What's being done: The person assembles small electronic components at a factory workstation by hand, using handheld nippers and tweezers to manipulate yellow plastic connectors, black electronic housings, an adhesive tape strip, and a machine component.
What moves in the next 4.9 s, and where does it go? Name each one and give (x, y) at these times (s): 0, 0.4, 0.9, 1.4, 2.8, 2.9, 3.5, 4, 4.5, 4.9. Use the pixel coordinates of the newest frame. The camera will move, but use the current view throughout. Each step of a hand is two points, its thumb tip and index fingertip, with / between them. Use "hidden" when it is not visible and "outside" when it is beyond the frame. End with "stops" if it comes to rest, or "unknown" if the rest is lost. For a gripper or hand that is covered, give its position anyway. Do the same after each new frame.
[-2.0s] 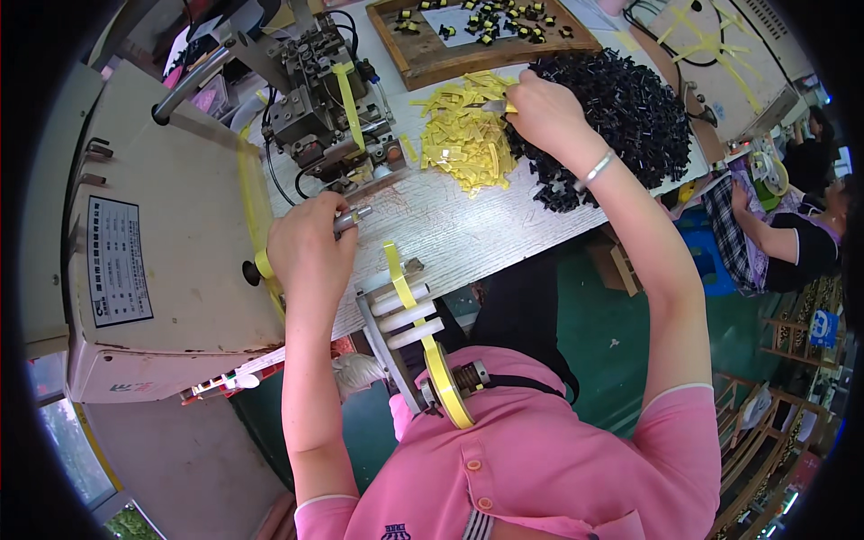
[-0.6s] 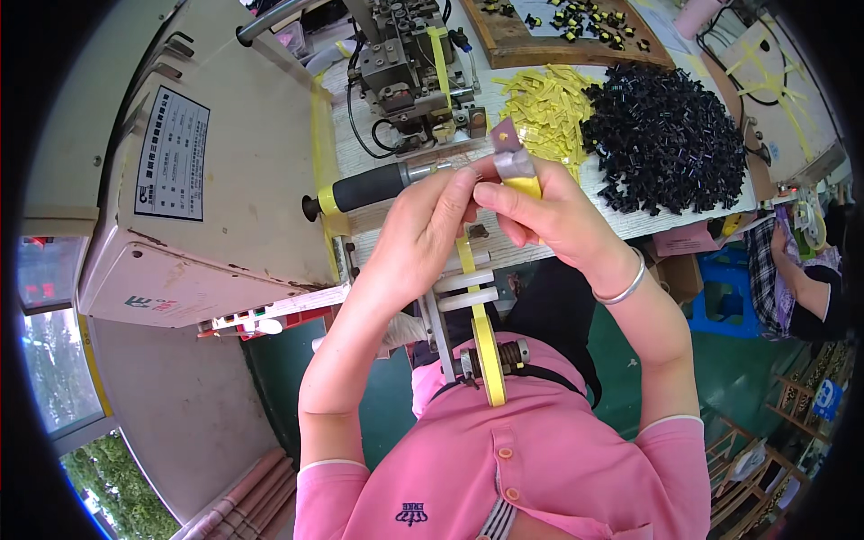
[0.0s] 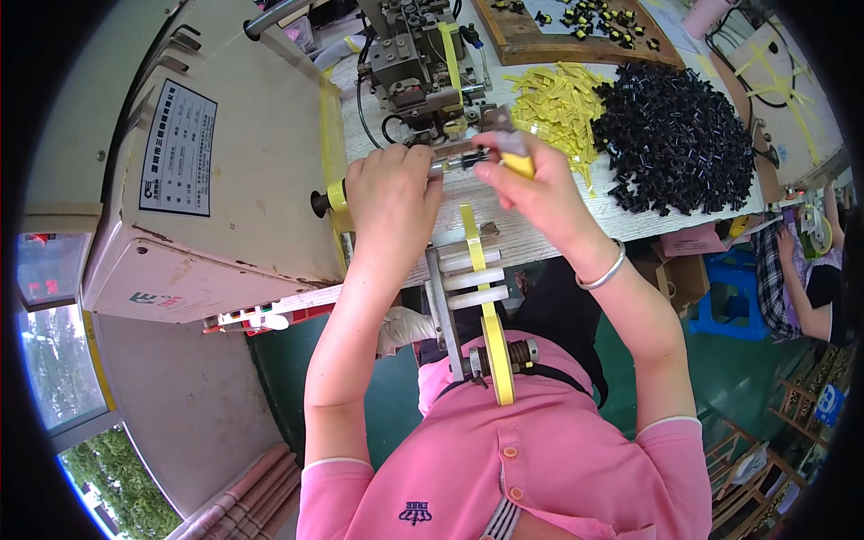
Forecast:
yellow-handled utility knife: (513, 154) (519, 159) (512, 136) (511, 38) (513, 165) (514, 172) (506, 139) (525, 147) (499, 149) (504, 140)
left hand: (432, 180)/(426, 161) (437, 180)/(428, 164) (457, 180)/(450, 157) (457, 176)/(453, 161) (457, 175)/(448, 161) (456, 175)/(444, 161) (459, 168)/(450, 159) (455, 166)/(449, 159) stops
right hand: (477, 173)/(472, 143) (484, 161)/(475, 156) (475, 137)/(478, 153) (469, 30)/(462, 36) (477, 169)/(475, 180) (474, 181)/(471, 188) (471, 143)/(472, 143) (491, 150)/(494, 148) (469, 147)/(478, 145) (474, 142)/(481, 140)

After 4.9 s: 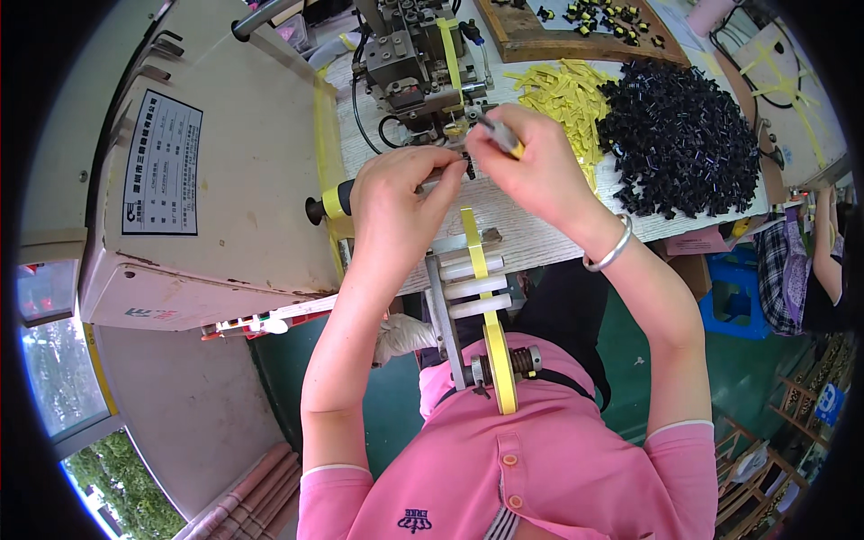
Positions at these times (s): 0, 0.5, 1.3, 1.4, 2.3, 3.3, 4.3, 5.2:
yellow-handled utility knife: (505, 139) (510, 188) (505, 191) (500, 192) (562, 189) (520, 209) (490, 149) (479, 151)
long yellow adhesive tape strip: (474, 246) (474, 246) (474, 246) (474, 246) (474, 246) (482, 245) (478, 223) (478, 224)
left hand: (452, 173)/(447, 159) (458, 169)/(445, 164) (457, 170)/(446, 169) (457, 176)/(445, 174) (440, 221)/(431, 216) (434, 193)/(425, 177) (452, 195)/(451, 186) (449, 194)/(446, 188)
right hand: (474, 141)/(481, 139) (494, 181)/(489, 197) (484, 173)/(486, 196) (480, 172)/(480, 194) (531, 187)/(524, 197) (487, 202)/(491, 190) (472, 163)/(474, 151) (487, 151)/(483, 132)

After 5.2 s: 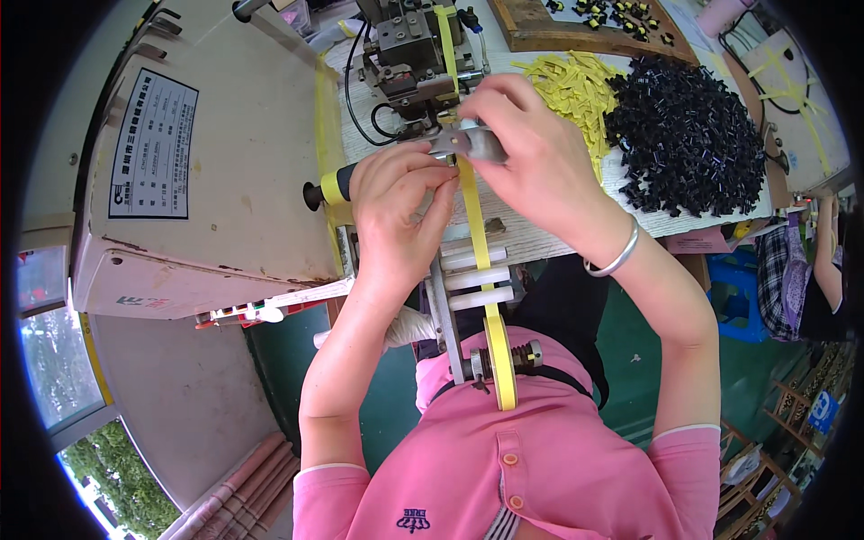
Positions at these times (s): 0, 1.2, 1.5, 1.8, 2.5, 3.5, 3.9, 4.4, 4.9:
yellow-handled utility knife: (478, 143) (511, 143) (522, 147) (525, 141) (525, 140) (514, 144) (507, 153) (507, 209) (496, 208)
left hand: (446, 185)/(443, 179) (461, 164)/(453, 154) (454, 156)/(450, 146) (455, 160)/(449, 153) (454, 164)/(449, 153) (449, 173)/(454, 155) (458, 163)/(455, 150) (452, 162)/(446, 155) (446, 156)/(441, 156)
right hand: (486, 143)/(482, 124) (466, 154)/(471, 146) (482, 144)/(485, 143) (485, 143)/(489, 144) (485, 143)/(492, 144) (479, 147)/(486, 153) (474, 150)/(481, 150) (488, 188)/(481, 213) (477, 172)/(475, 207)

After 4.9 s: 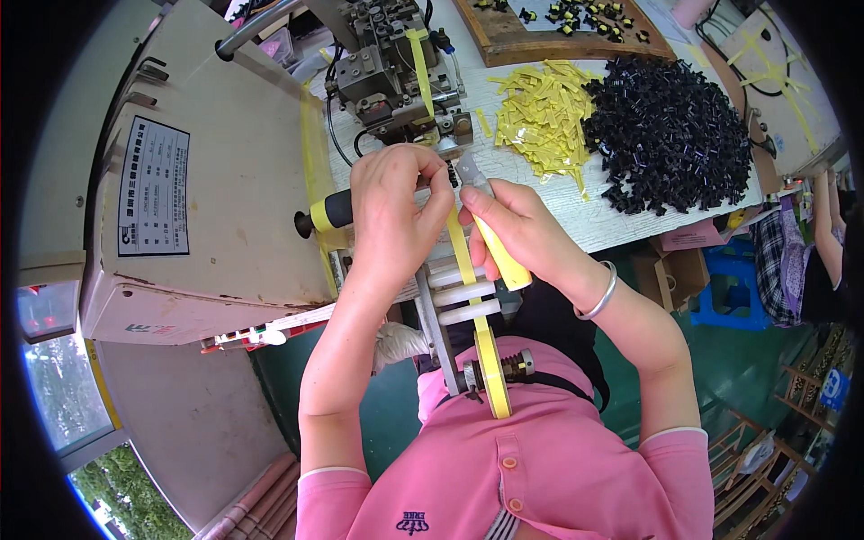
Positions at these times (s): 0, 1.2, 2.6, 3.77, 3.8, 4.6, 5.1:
yellow-handled utility knife: (487, 223) (470, 229) (486, 219) (606, 100) (605, 101) (541, 178) (541, 197)
long yellow adhesive tape strip: (458, 236) (446, 208) (455, 230) (452, 234) (450, 236) (465, 267) (465, 267)
small yellow tape piece: hidden hidden hidden (566, 103) (557, 105) (480, 193) (490, 217)
left hand: (435, 175)/(429, 176) (430, 174)/(424, 168) (424, 181)/(421, 168) (428, 185)/(426, 173) (426, 186)/(424, 174) (459, 208)/(455, 200) (472, 233)/(476, 210)
right hand: (466, 189)/(467, 224) (449, 198)/(450, 227) (452, 233)/(475, 225) (575, 97)/(580, 108) (572, 99)/(575, 114) (495, 192)/(496, 200) (508, 200)/(504, 219)

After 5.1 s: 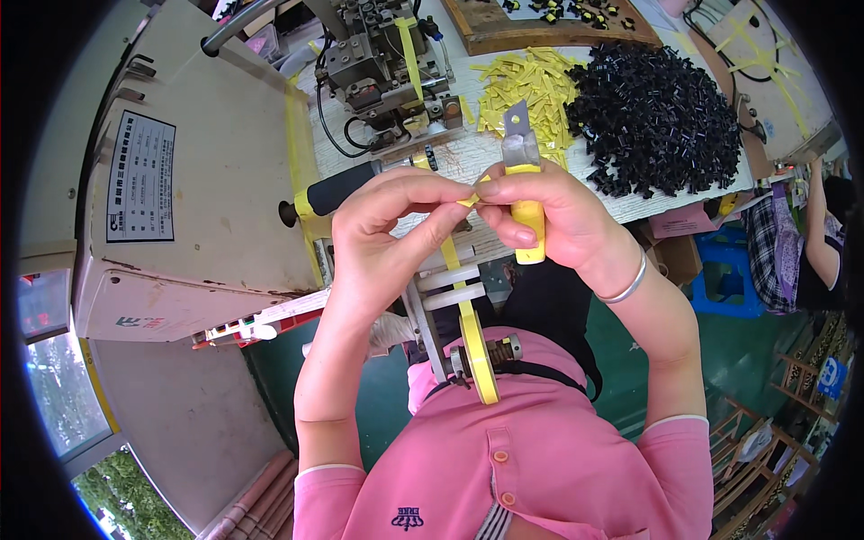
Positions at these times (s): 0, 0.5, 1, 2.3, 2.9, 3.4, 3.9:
yellow-handled utility knife: (524, 175) (540, 172) (532, 181) (505, 176) (493, 180) (520, 192) (489, 164)
small black plastic bobbin: (427, 159) (427, 159) (427, 159) (433, 156) (451, 160) (478, 168) (435, 135)
long yellow adhesive tape strip: (450, 251) (450, 251) (450, 251) (444, 219) (461, 225) (489, 236) (444, 199)
small yellow tape piece: (473, 197) (463, 201) (470, 200) (461, 179) hidden hidden hidden
left hand: (454, 214)/(458, 190) (447, 188)/(447, 182) (456, 186)/(455, 181) (399, 164)/(400, 151) (425, 172)/(436, 155) (456, 178)/(461, 161) (418, 129)/(407, 129)
right hand: (490, 179)/(487, 199) (488, 186)/(486, 186) (481, 191)/(481, 189) (467, 190)/(468, 193) (454, 190)/(455, 192) (482, 204)/(478, 202) (455, 178)/(445, 172)

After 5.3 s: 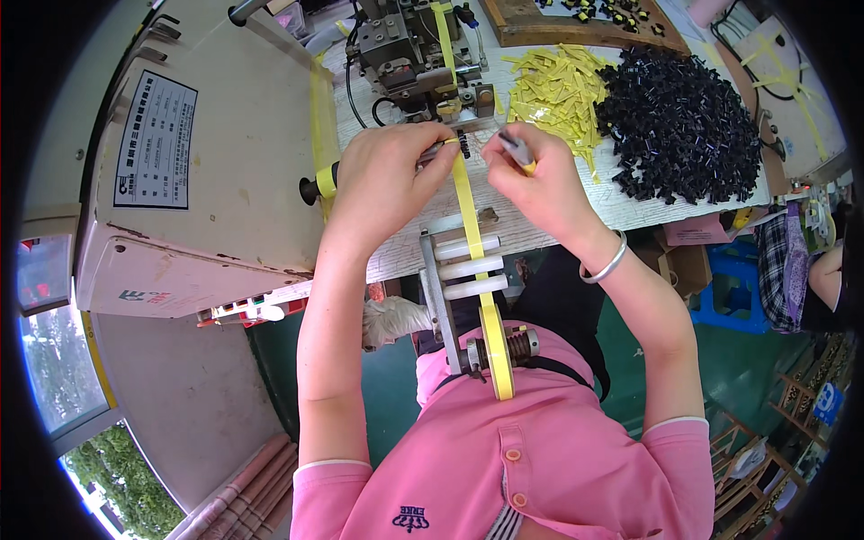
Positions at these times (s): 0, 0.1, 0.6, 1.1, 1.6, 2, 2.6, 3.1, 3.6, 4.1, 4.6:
yellow-handled utility knife: (520, 154) (510, 155) (526, 153) (528, 148) (510, 206) (504, 209) (499, 218) (511, 192) (520, 183) (487, 171) (555, 177)
long yellow adhesive tape strip: (467, 208) (468, 208) (469, 207) (477, 217) (477, 213) (478, 215) (482, 215) (468, 202) (471, 217) (469, 215) (472, 231)
left hand: (452, 150)/(443, 137) (452, 149)/(444, 135) (452, 151)/(443, 139) (465, 159)/(459, 150) (461, 154)/(455, 150) (462, 155)/(455, 150) (474, 161)/(468, 156) (385, 141)/(386, 180) (461, 181)/(454, 134) (458, 182)/(452, 136) (451, 152)/(446, 138)
right hand: (490, 159)/(489, 156) (484, 160)/(484, 157) (493, 159)/(494, 158) (504, 152)/(511, 138) (495, 178)/(487, 206) (483, 178)/(484, 212) (479, 177)/(472, 211) (470, 225)/(496, 204) (520, 194)/(540, 184) (517, 182)/(518, 176) (547, 185)/(563, 174)

